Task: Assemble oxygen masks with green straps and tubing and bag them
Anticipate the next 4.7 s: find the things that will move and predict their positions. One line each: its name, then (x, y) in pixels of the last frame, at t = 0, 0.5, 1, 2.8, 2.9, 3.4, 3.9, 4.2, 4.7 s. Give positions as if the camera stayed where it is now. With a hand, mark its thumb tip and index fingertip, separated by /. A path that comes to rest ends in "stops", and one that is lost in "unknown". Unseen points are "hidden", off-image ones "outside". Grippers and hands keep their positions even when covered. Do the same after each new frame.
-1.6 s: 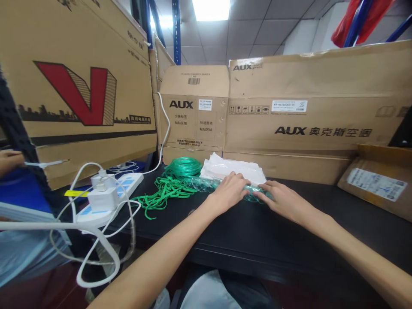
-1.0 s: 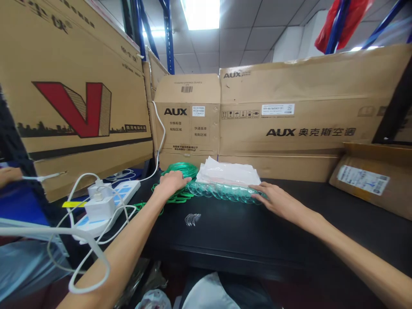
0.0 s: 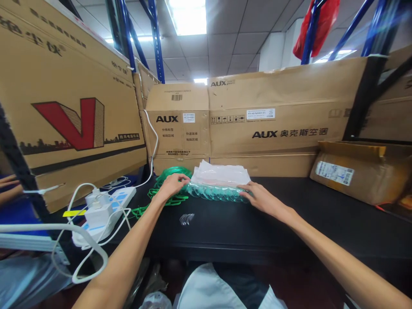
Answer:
clear green oxygen mask: (190, 187) (175, 173) (221, 210) hidden (229, 215) (218, 214) (221, 215) stops
small metal nose clip: hidden hidden hidden hidden hidden hidden hidden (193, 219) (201, 218)
left hand: (189, 181)/(187, 182) (169, 162)/(171, 162) (195, 181)/(192, 182) (241, 175)/(238, 175) (232, 172)/(232, 173) (197, 213)/(195, 211) (194, 214)/(194, 217) (197, 212)/(196, 214) (201, 211)/(204, 215)
right hand: (241, 193)/(236, 188) (238, 192)/(235, 183) (226, 213)/(218, 197) (214, 183)/(211, 176) (217, 187)/(211, 180) (221, 218)/(216, 206) (221, 219)/(215, 206) (222, 218)/(216, 205) (226, 218)/(219, 202)

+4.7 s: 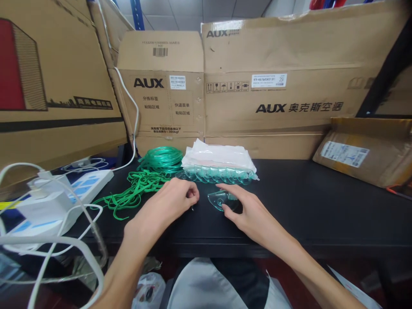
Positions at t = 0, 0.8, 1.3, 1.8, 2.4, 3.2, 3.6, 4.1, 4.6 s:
clear green oxygen mask: (221, 201) (229, 199) (223, 195) (233, 199) (232, 201) (229, 200) (232, 194) (232, 196) (231, 198)
small metal nose clip: (192, 207) hidden hidden hidden (218, 204) (217, 199) (220, 190) (219, 192) (223, 190)
left hand: (192, 198)/(196, 202) (213, 194)/(215, 202) (210, 192)/(213, 200) (217, 193)/(222, 199) (216, 197)/(217, 202) (218, 196)/(213, 190) (222, 188)/(217, 200) (221, 190)/(217, 199) (227, 186)/(223, 197)
right hand: (224, 206)/(215, 187) (225, 203)/(222, 191) (220, 197)/(217, 191) (226, 195)/(225, 196) (225, 195)/(221, 198) (226, 195)/(221, 197) (228, 191)/(224, 188) (227, 193)/(218, 182) (224, 194)/(217, 187)

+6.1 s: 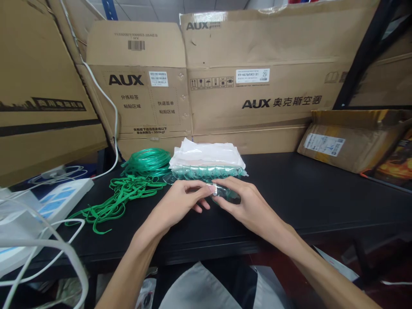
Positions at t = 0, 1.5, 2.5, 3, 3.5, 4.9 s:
small metal nose clip: (214, 189) (222, 184) (222, 179) (223, 180) (223, 181) (227, 188)
left hand: (217, 188)/(216, 198) (223, 181)/(226, 187) (219, 181)/(220, 178) (221, 183)/(222, 176) (221, 183)/(223, 178) (223, 191)/(221, 189)
right hand: (216, 197)/(209, 183) (217, 194)/(216, 183) (229, 184)/(227, 186) (228, 185)/(226, 186) (228, 188)/(226, 188) (233, 187)/(229, 192)

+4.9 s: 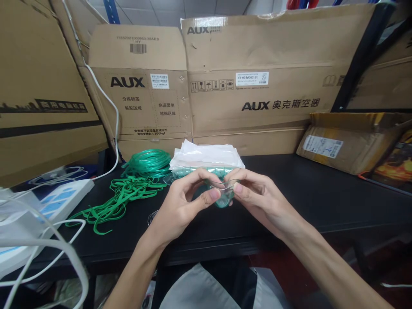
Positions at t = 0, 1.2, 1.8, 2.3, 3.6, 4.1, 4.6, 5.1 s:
clear green oxygen mask: (222, 194) (222, 201) (225, 199) (225, 202) (260, 189) (256, 191) (249, 187) (246, 184)
small metal nose clip: (227, 189) (222, 190) (215, 193) (214, 196) (250, 183) (246, 187) (240, 179) (239, 177)
green elastic strap: hidden hidden hidden hidden (207, 204) (203, 197) (198, 191) (209, 198)
left hand: (223, 192)/(221, 190) (223, 192)/(221, 195) (164, 177)/(162, 181) (143, 181)/(145, 184) (189, 183)/(185, 183) (245, 213)/(235, 214) (235, 197)/(236, 204) (234, 194)/(235, 189)
right hand: (233, 188)/(229, 193) (224, 187)/(223, 195) (220, 201)/(216, 191) (222, 205)/(216, 193) (258, 190)/(251, 181) (253, 194)/(246, 183) (247, 186)/(240, 178) (246, 182)/(236, 172)

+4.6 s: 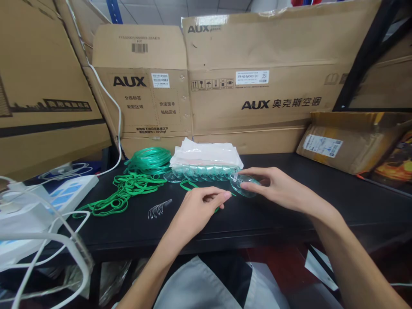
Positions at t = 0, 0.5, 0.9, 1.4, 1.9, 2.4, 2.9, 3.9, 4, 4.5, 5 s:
clear green oxygen mask: (244, 185) (241, 182) (240, 182) (240, 183) (238, 184) (234, 186) (234, 189) (234, 196) (233, 196) (231, 196) (227, 192)
small metal nose clip: (236, 177) (234, 174) (233, 176) (233, 177) (230, 178) (226, 181) (226, 183) (224, 186) (224, 186) stops
green elastic strap: (195, 187) (205, 194) (205, 195) (206, 196) (207, 196) (213, 202) (216, 202) (225, 202) (225, 202) (225, 202) (219, 208)
left hand: (230, 194)/(231, 200) (229, 191)/(231, 186) (229, 192)/(232, 188) (229, 192)/(231, 188) (231, 193)/(233, 188) (231, 192)/(232, 200) (229, 190)/(231, 198) (226, 193)/(230, 203) (226, 194)/(230, 203) (225, 193)/(229, 206) (222, 188)/(221, 191)
right hand: (242, 183)/(237, 176) (241, 180)/(232, 170) (238, 181)/(230, 171) (238, 179)/(231, 172) (237, 183)/(230, 176) (233, 185)/(224, 173) (231, 188)/(232, 190) (249, 173)/(247, 180) (251, 171)/(250, 177) (252, 168)/(251, 171) (224, 193)/(220, 179)

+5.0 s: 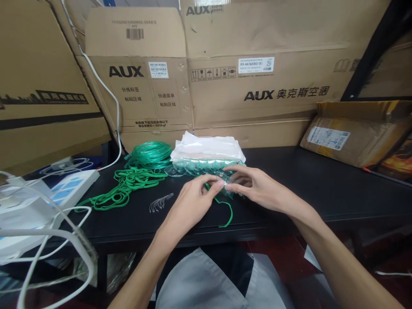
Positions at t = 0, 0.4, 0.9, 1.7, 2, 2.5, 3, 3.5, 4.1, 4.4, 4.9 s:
clear green oxygen mask: (229, 185) (230, 181) (231, 178) (227, 178) (227, 179) (226, 180) (224, 185) (227, 191) (231, 193) stops
green elastic strap: (220, 202) (206, 182) (224, 197) (217, 190) (217, 191) (219, 192) (219, 194) (221, 195) (219, 194) (216, 192) (217, 191)
left hand: (223, 182)/(222, 184) (228, 211)/(240, 215) (234, 202)/(238, 203) (209, 178)/(212, 180) (206, 179)/(211, 181) (210, 181)/(215, 182) (213, 181)/(216, 179) (218, 184)/(220, 180) (227, 190)/(228, 182) (228, 188)/(226, 185) (224, 191)/(225, 188)
right hand: (226, 187)/(221, 172) (227, 186)/(221, 175) (229, 187)/(224, 169) (232, 194)/(229, 172) (232, 196)/(228, 173) (231, 197)/(227, 174) (230, 189)/(221, 174) (226, 182)/(222, 182) (226, 183)/(225, 185) (225, 183)/(224, 187) (239, 178)/(240, 183)

